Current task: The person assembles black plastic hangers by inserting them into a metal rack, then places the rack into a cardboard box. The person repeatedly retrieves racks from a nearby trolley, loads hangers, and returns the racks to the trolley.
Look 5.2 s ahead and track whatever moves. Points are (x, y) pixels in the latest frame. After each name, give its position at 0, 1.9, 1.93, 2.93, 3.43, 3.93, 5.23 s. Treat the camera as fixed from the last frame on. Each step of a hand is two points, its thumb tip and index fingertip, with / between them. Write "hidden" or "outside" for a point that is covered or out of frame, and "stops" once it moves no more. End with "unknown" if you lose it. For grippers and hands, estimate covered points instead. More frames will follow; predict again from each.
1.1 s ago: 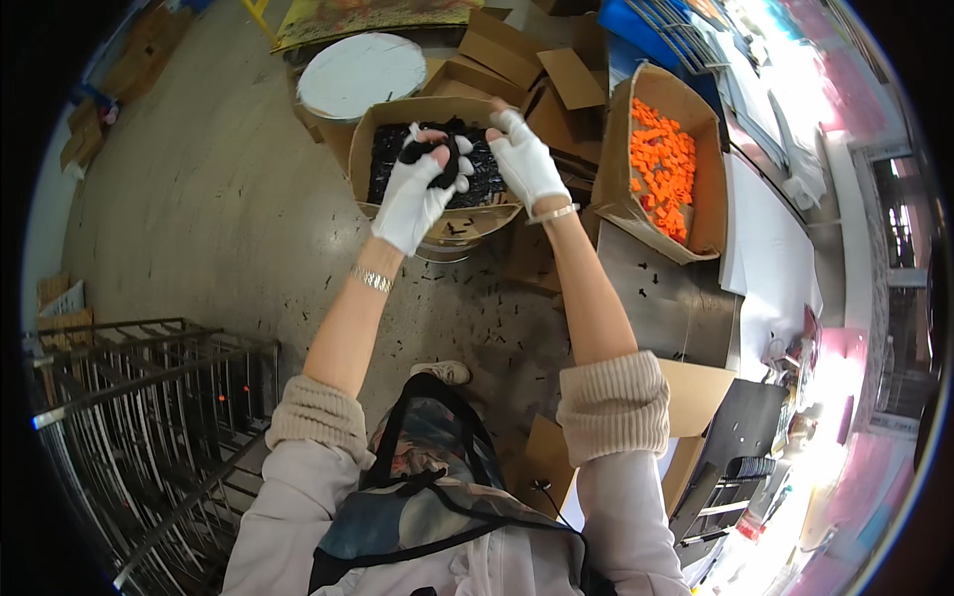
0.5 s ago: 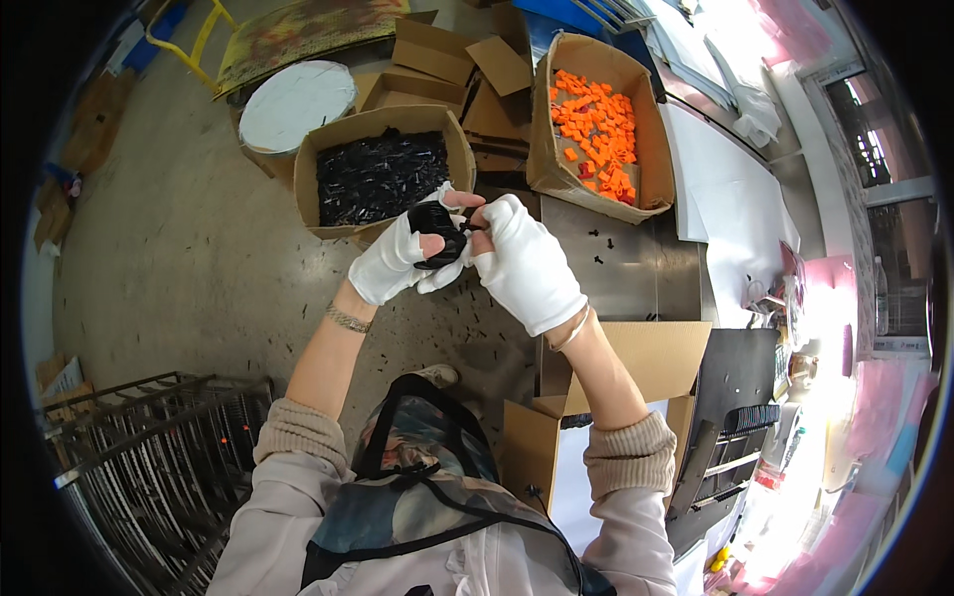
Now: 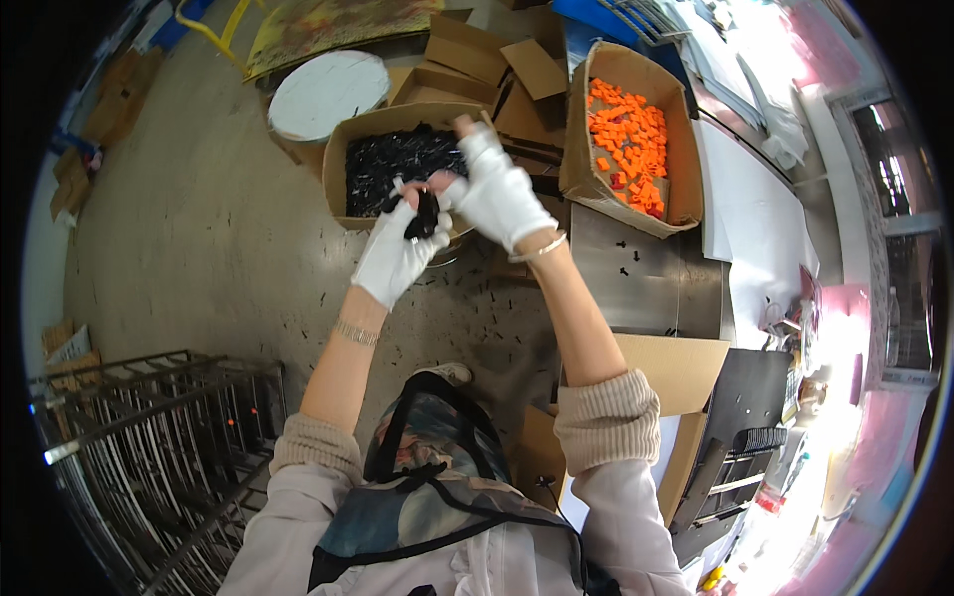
stack of black plastic pieces: (422, 213) (624, 539) stops
stack of black plastic pieces: hidden (757, 468) (757, 468) (757, 468) (757, 457) (747, 453) (694, 500)
metal rack: hidden (718, 465) (718, 465) (722, 482) (724, 483) (721, 482) (737, 505)
left hand: (410, 189)/(428, 188) (632, 531)/(623, 530) (638, 526)/(631, 524) (773, 444)/(781, 422) (786, 437)/(787, 427) (763, 443)/(754, 428) (685, 490)/(685, 484)
right hand: (434, 175)/(458, 130) (623, 555)/(626, 554) (634, 559)/(637, 559) (716, 480)/(705, 483) (715, 479)/(703, 483) (716, 477)/(704, 476) (660, 484)/(675, 484)

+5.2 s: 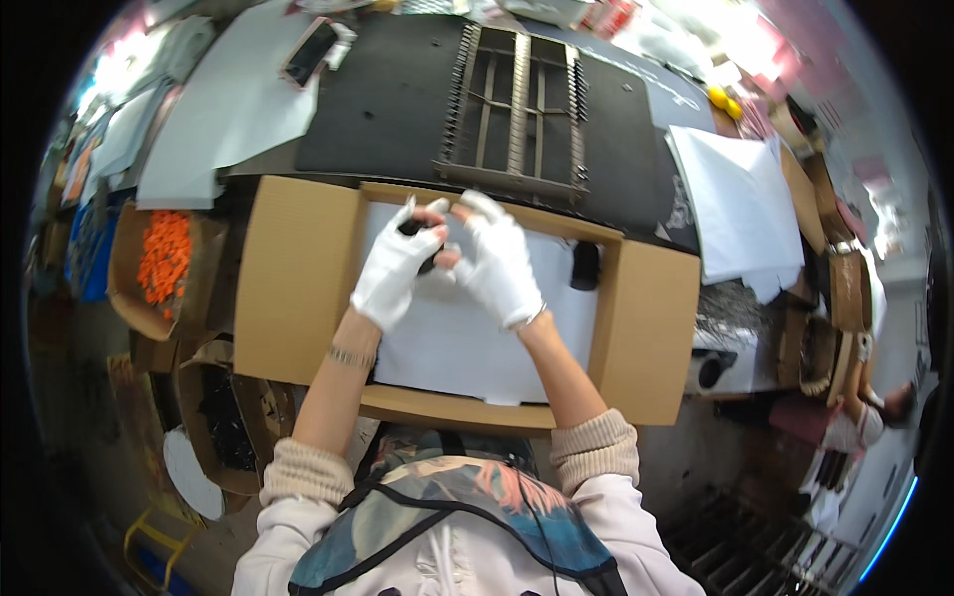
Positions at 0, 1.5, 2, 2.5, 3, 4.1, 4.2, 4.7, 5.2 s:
stack of black plastic pieces: (423, 243) (585, 309) stops
metal rack: (516, 107) (510, 99) (428, 28) (113, 282) (148, 459) (157, 476) (154, 475) (144, 466) (162, 455)
thin metal rod: hidden hidden hidden hidden hidden hidden hidden (257, 378) (271, 106)
left hand: (445, 227)/(443, 222) (519, 294)/(529, 278) (353, 164)/(392, 154) (132, 319)/(139, 330) (172, 476)/(175, 491) (167, 480)/(171, 485) (163, 480)/(166, 485) (153, 470)/(157, 476) (161, 457)/(164, 460)
right hand: (444, 258)/(458, 225) (489, 114)/(502, 105) (444, 52)/(453, 60) (141, 159)/(149, 138) (123, 327)/(128, 332) (180, 392)/(181, 387) (183, 402)/(184, 395) (174, 368)/(180, 370) (268, 104)/(266, 107)

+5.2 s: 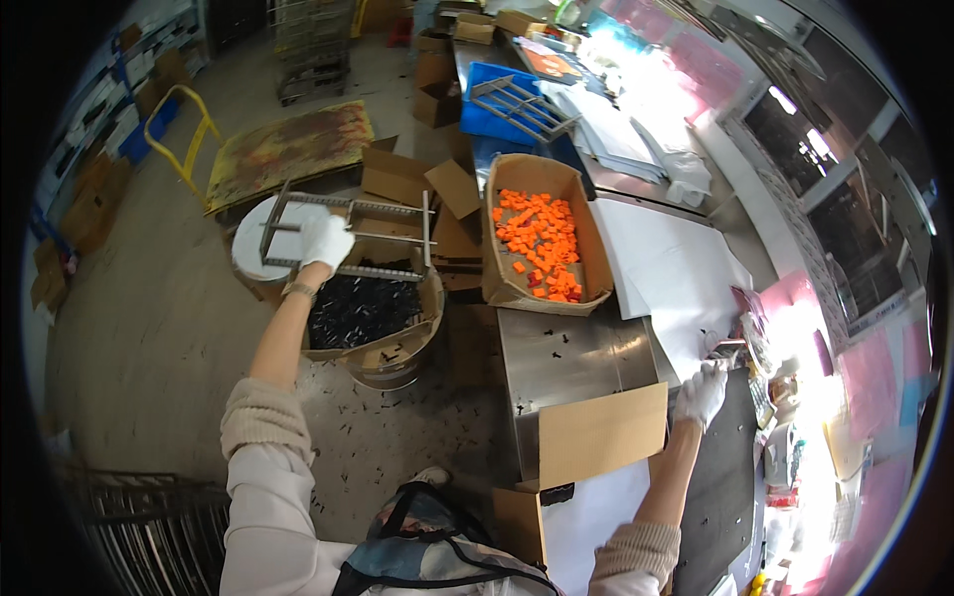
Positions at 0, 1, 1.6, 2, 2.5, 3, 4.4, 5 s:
metal rack: (349, 235) (647, 385) outside outside (218, 544) hidden hidden hidden
metal rack: hidden hidden hidden hidden hidden (241, 542) outside (743, 486)
left hand: (345, 233)/(338, 234) (632, 367)/(641, 356) outside outside (345, 560)/(351, 561) (325, 561)/(328, 561) (644, 303)/(644, 285) (711, 430)/(722, 455)
right hand: (714, 367)/(712, 364) outside outside outside/(274, 581) (219, 529)/(219, 517) (234, 543)/(231, 533) outside (744, 506)/(738, 492)

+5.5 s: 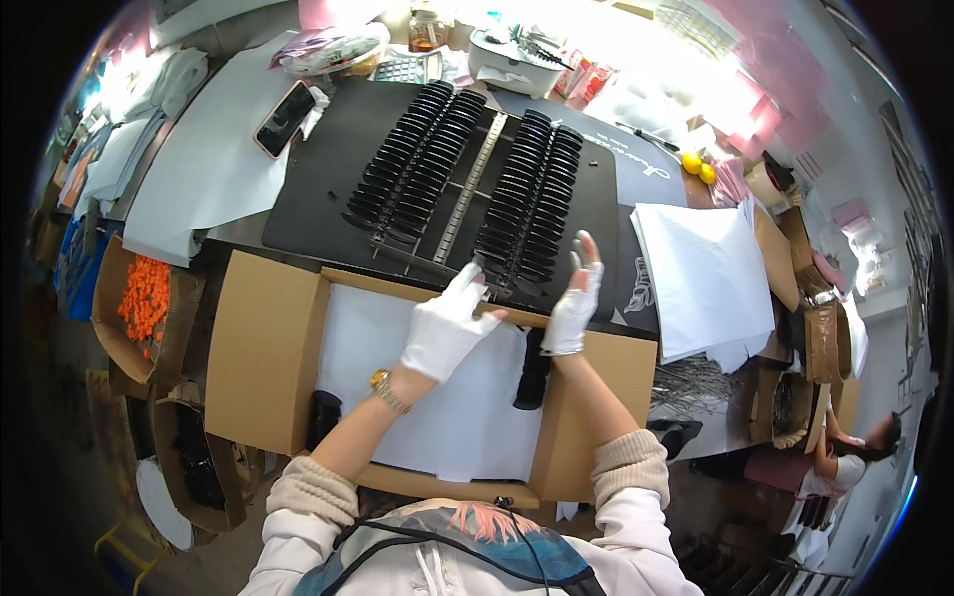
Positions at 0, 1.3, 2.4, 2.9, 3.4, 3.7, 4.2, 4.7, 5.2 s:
metal rack: (470, 186) (465, 189) (457, 196) (457, 196) (457, 196) (457, 196) (456, 199) (459, 189) (456, 200)
stack of black plastic pieces: (553, 201) (537, 212) (493, 343) (352, 377) (336, 375) hidden hidden hidden hidden
stack of black plastic pieces: (437, 164) (437, 164) (437, 164) (437, 164) (437, 164) (437, 164) (488, 172) (493, 166) (480, 169)
left hand: (493, 301)/(478, 287) (508, 281)/(478, 283) (485, 354)/(461, 317) (267, 392)/(267, 374) (256, 372)/(272, 355) (387, 237)/(371, 217) (412, 230)/(410, 234) (411, 234)/(410, 232) (418, 229)/(412, 224)
right hand: (590, 261)/(589, 233) (550, 132)/(552, 149) (487, 337)/(478, 325) (353, 380)/(357, 352) (341, 350)/(335, 346) (439, 226)/(454, 201) (510, 59)/(499, 75) (492, 79)/(505, 91) (473, 106)/(483, 110)

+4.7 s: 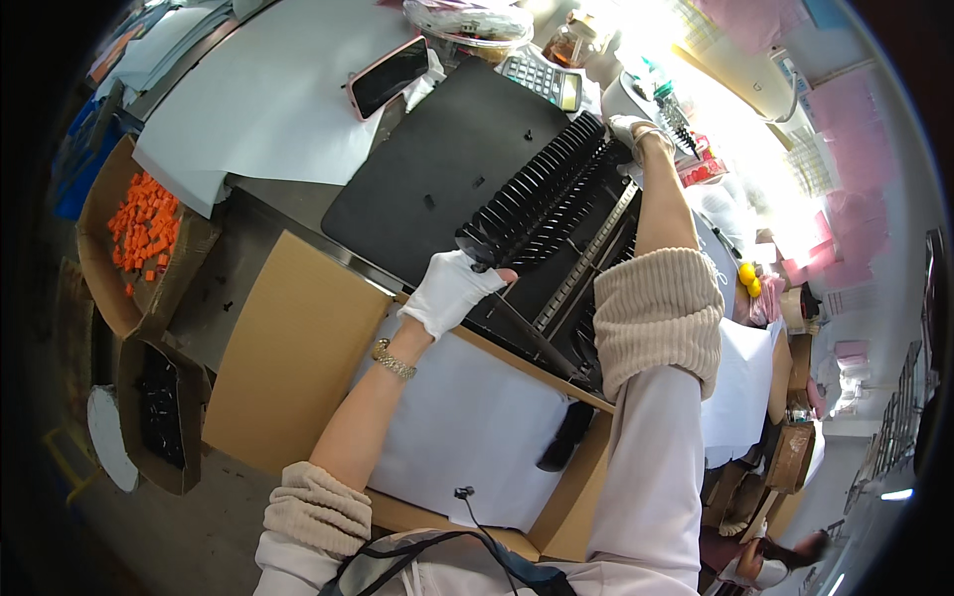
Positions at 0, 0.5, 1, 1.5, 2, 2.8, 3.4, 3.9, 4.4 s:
stack of black plastic pieces: (574, 206) (567, 209) (548, 226) (522, 253) (527, 306) (398, 382) hidden hidden hidden
stack of black plastic pieces: (622, 276) (622, 276) (622, 276) (622, 276) (622, 276) (622, 276) (622, 276) (622, 276) (586, 268)
left hand: (510, 276)/(503, 268) (520, 275)/(507, 259) (526, 272)/(492, 276) (519, 273)/(508, 269) (451, 315)/(445, 276) (328, 421)/(312, 378) (324, 420)/(340, 394) (627, 296)/(641, 263) (688, 184)/(656, 188)
right hand: (612, 121)/(615, 136) (591, 145)/(594, 151) (558, 181)/(559, 192) (507, 269)/(507, 255) (517, 294)/(530, 276) (396, 388)/(407, 359) (403, 360)/(417, 338) (562, 334)/(582, 317) (546, 347)/(580, 327)

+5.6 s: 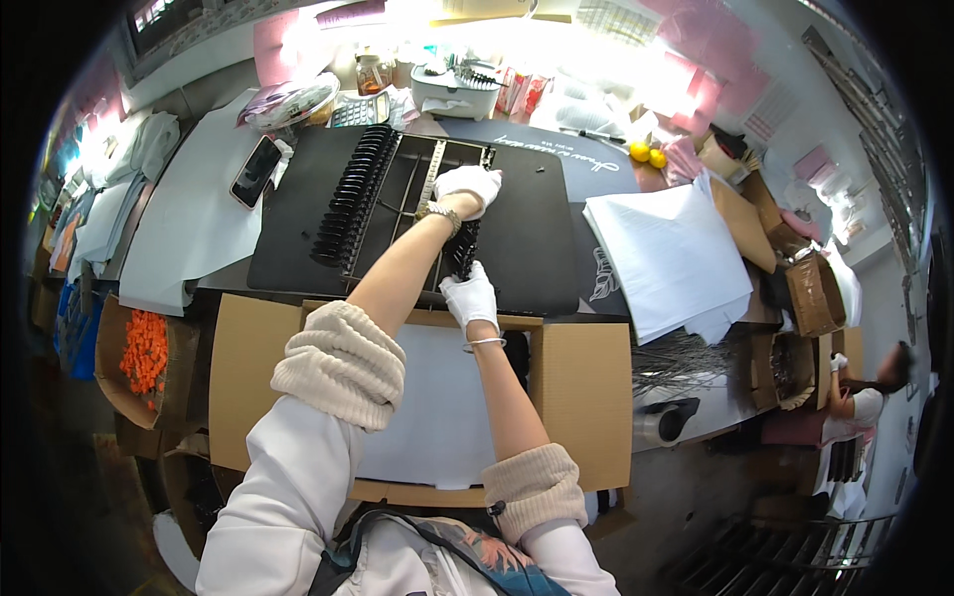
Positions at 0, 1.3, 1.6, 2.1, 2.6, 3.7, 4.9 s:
metal rack: (420, 201) (425, 204) (425, 200) (433, 228) (431, 221) (405, 229) (405, 229)
stack of black plastic pieces: (465, 231) (467, 255) (428, 262) (380, 404) (339, 394) (361, 495) (305, 510)
left hand: (494, 177)/(480, 190) (460, 283)/(469, 263) (430, 260)/(440, 250) (369, 402)/(389, 381) (325, 393)/(340, 371) (370, 515)/(365, 477) (315, 532)/(306, 505)
right hand: (446, 276)/(461, 269) (438, 264)/(451, 253) (461, 271)/(468, 252) (425, 181)/(431, 174) (394, 175)/(406, 179) (347, 496)/(364, 485) (327, 534)/(279, 519)

